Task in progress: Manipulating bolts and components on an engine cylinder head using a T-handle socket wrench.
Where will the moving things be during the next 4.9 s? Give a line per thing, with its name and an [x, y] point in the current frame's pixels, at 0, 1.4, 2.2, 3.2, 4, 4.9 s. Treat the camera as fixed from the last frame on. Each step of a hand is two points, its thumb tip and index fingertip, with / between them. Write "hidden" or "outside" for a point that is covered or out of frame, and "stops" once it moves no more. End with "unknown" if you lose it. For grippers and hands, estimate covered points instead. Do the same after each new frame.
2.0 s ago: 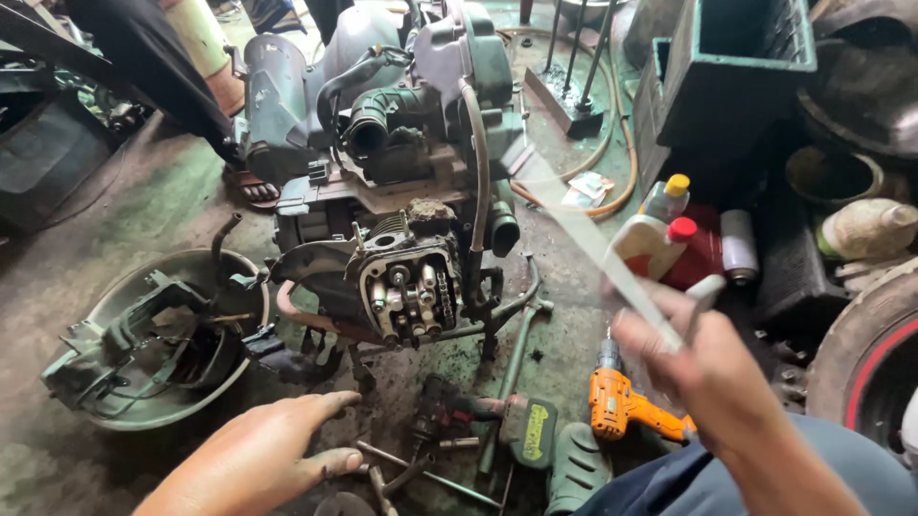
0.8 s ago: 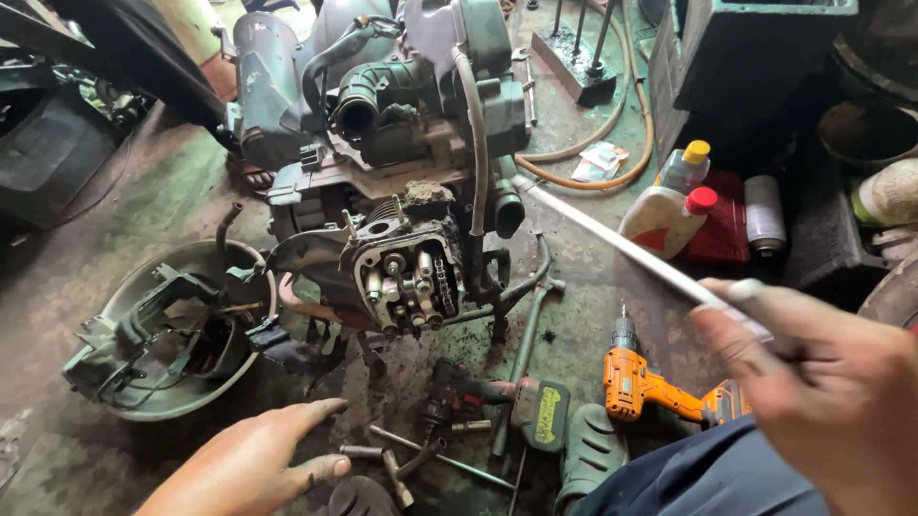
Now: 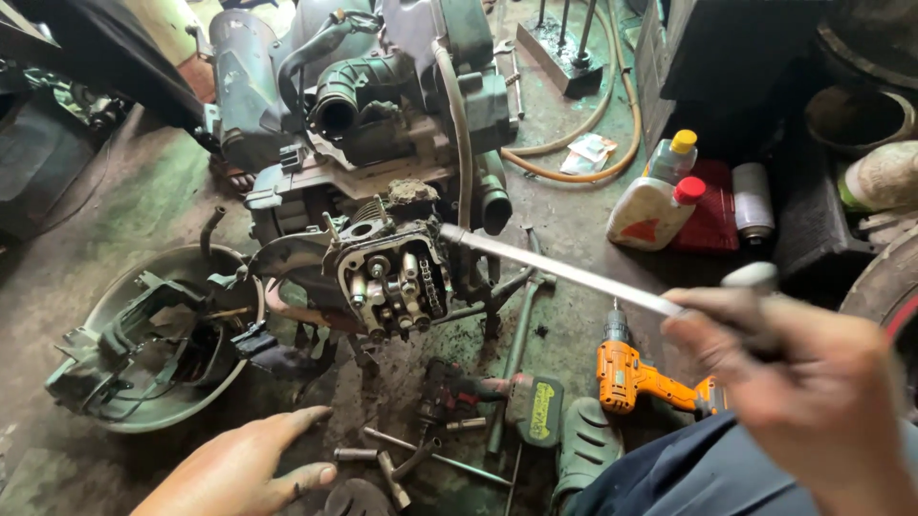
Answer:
long T-handle socket wrench: [602, 284] [574, 284] [526, 325] [499, 385] [483, 372] [531, 333]
left hand: [331, 479]/[321, 411] [323, 477]/[316, 411] [364, 467]/[363, 398] [468, 507]/outside [446, 501]/[418, 507] [440, 500]/[461, 478]
right hand: [681, 324]/[681, 294] [644, 330]/[645, 308] [578, 422]/[558, 382] outside/[517, 487] outside/[506, 466] [640, 461]/[616, 405]

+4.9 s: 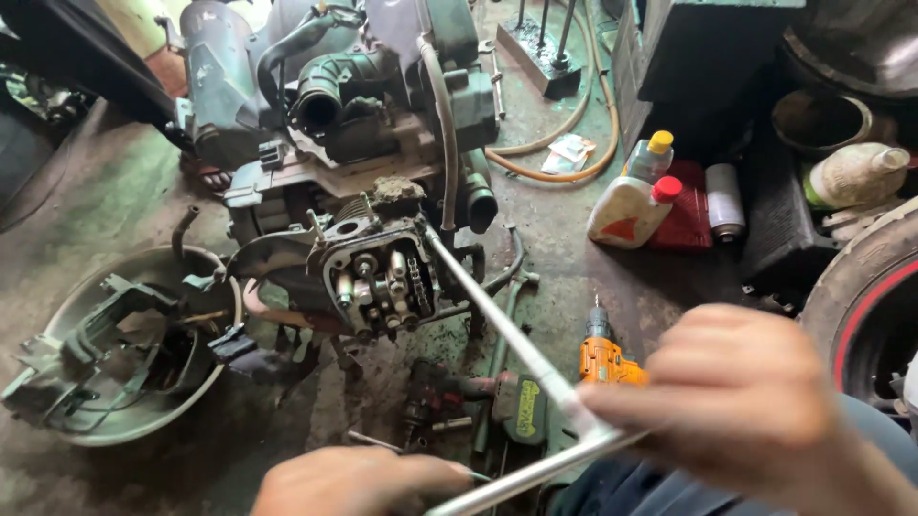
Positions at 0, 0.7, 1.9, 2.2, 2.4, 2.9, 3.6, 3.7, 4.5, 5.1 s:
long T-handle socket wrench: [505, 327] [459, 358] [446, 406] [422, 399] [431, 390] [456, 361] [459, 375] [461, 371] [451, 362] [452, 385]
short T-shaped spark plug wrench: [369, 484] [369, 484] [369, 484] [369, 484] [369, 484] [371, 467] [596, 302] [687, 270] [577, 426] [518, 509]
right hand: [609, 451]/[586, 396] [559, 468]/[531, 441] [590, 289]/[574, 274] [462, 428]/[472, 389] [438, 437]/[441, 403] [423, 440]/[411, 407] [582, 355]/[578, 337] [634, 320]/[632, 311] unknown

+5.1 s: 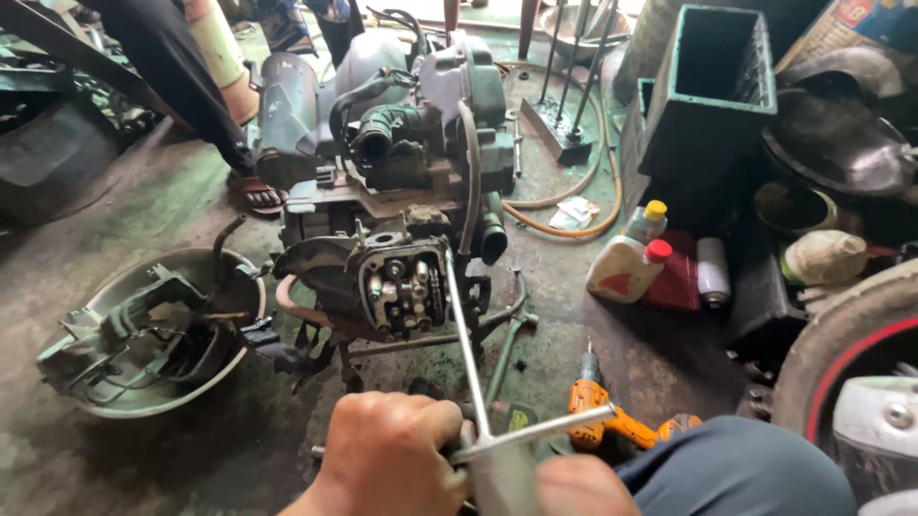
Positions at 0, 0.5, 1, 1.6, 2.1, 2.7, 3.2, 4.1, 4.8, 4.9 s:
long T-handle socket wrench: [466, 348] [473, 342] [465, 335] [468, 349] [470, 349] [466, 348] [471, 356] [429, 367] [476, 345] [475, 351]
short T-shaped spark plug wrench: [505, 480] [491, 458] [479, 439] [819, 367] [715, 360] [641, 397] [606, 405] [525, 409] [321, 403] [321, 409]
left hand: [476, 454]/[451, 440] [481, 449]/[443, 439] [488, 452]/[451, 424] [471, 439]/[431, 426] [474, 448]/[436, 429] [465, 440]/[423, 434] [473, 456]/[439, 457] unknown

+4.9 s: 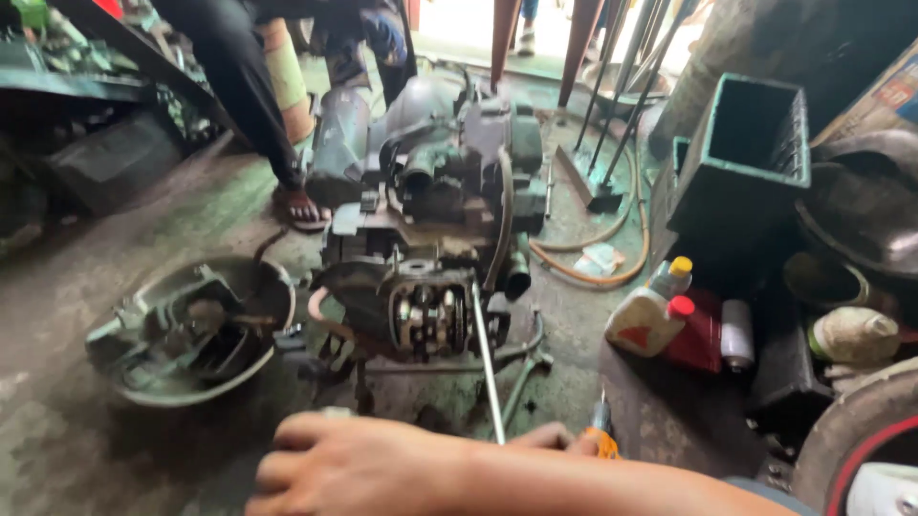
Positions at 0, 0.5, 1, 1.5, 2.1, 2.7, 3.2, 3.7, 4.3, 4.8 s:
long T-handle socket wrench: [489, 376] [471, 368] [482, 386] [481, 382] [472, 389] [463, 382] [480, 372] [475, 366] [486, 387] [494, 371]
short T-shaped spark plug wrench: [337, 416] [341, 472] [370, 480] [437, 483] outside outside [458, 380] [461, 433] [469, 432] [465, 414]
left hand: outside/[616, 508] [598, 493]/[581, 459] outside/[526, 409] outside/[390, 495] outside outside [488, 380]/[508, 396] [496, 390]/[507, 402] [509, 401]/[514, 413] [495, 377]/[508, 389]
right hand: outside/[302, 506] outside/[328, 485] [570, 508]/[554, 466] [570, 489]/[562, 457] [506, 464]/[502, 420] [498, 447]/[478, 409] outside/[445, 513] [504, 478]/[486, 437] [509, 486]/[534, 440] outside/[612, 485]

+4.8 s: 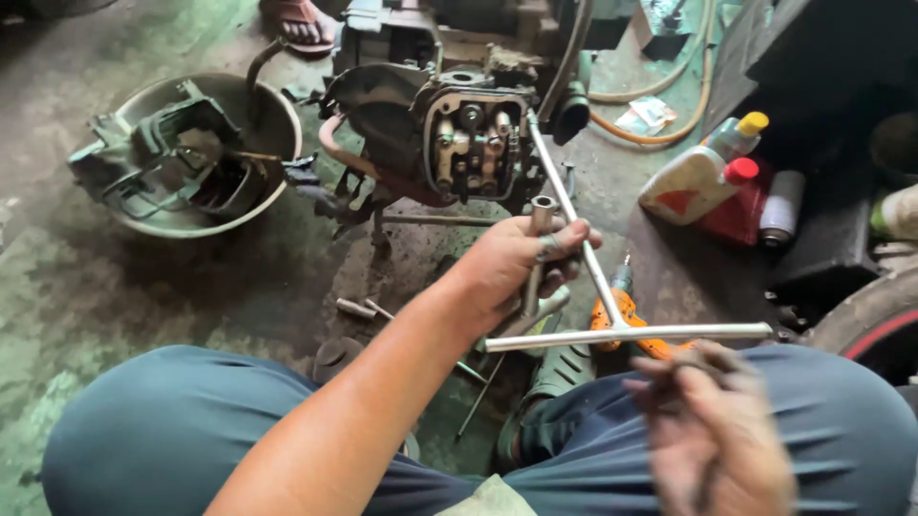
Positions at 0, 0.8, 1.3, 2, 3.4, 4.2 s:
long T-handle socket wrench: [577, 226] [574, 226] [597, 240] [588, 235] [587, 234] [578, 230]
left hand: [580, 232]/[590, 248] [574, 227]/[586, 237] [592, 224]/[604, 230] [587, 214]/[597, 226] [571, 200]/[591, 210] [570, 203]/[587, 204]
right hand: [689, 385]/[701, 353] [599, 372]/[653, 322] [706, 407]/[740, 377] [668, 400]/[743, 336] [650, 428]/[680, 367] [640, 462]/[690, 384]

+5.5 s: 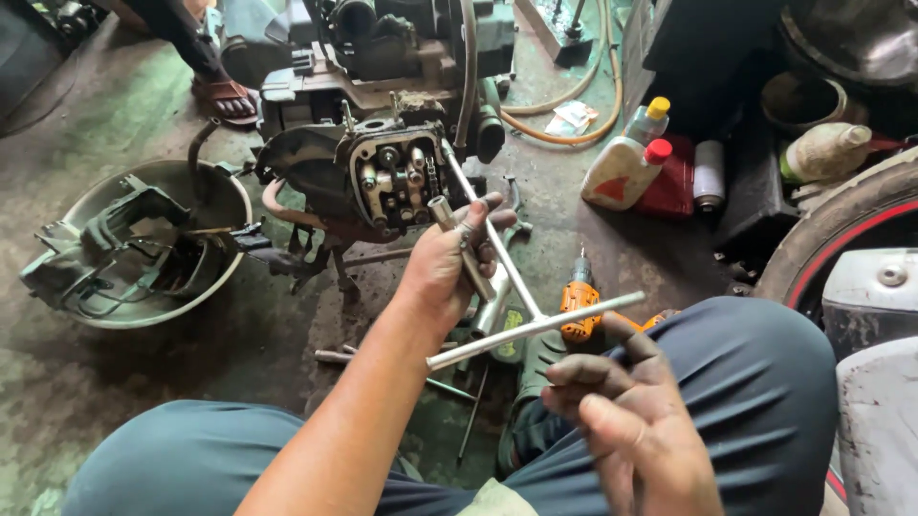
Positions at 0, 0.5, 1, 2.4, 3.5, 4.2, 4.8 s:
long T-handle socket wrench: [493, 236] [494, 249] [492, 248] [490, 245] [341, 283] [365, 290] [395, 293]
short T-shaped spark plug wrench: [470, 267] [465, 268] [471, 276] [472, 265] [332, 293] [357, 302] [388, 318]
small engine bolt: hidden hidden hidden hidden [450, 154] [445, 138] [455, 130]
left hand: [478, 203]/[499, 200] [473, 198]/[495, 192] [480, 211]/[500, 206] [483, 208]/[496, 199] [335, 229]/[352, 222] [368, 241]/[384, 237] [408, 254]/[422, 250]
right hand: [593, 415]/[600, 330] [535, 440]/[558, 364] [573, 414]/[550, 381] [605, 408]/[600, 399] [452, 150]/[453, 139] [444, 147]/[444, 136] [460, 131]/[465, 124]

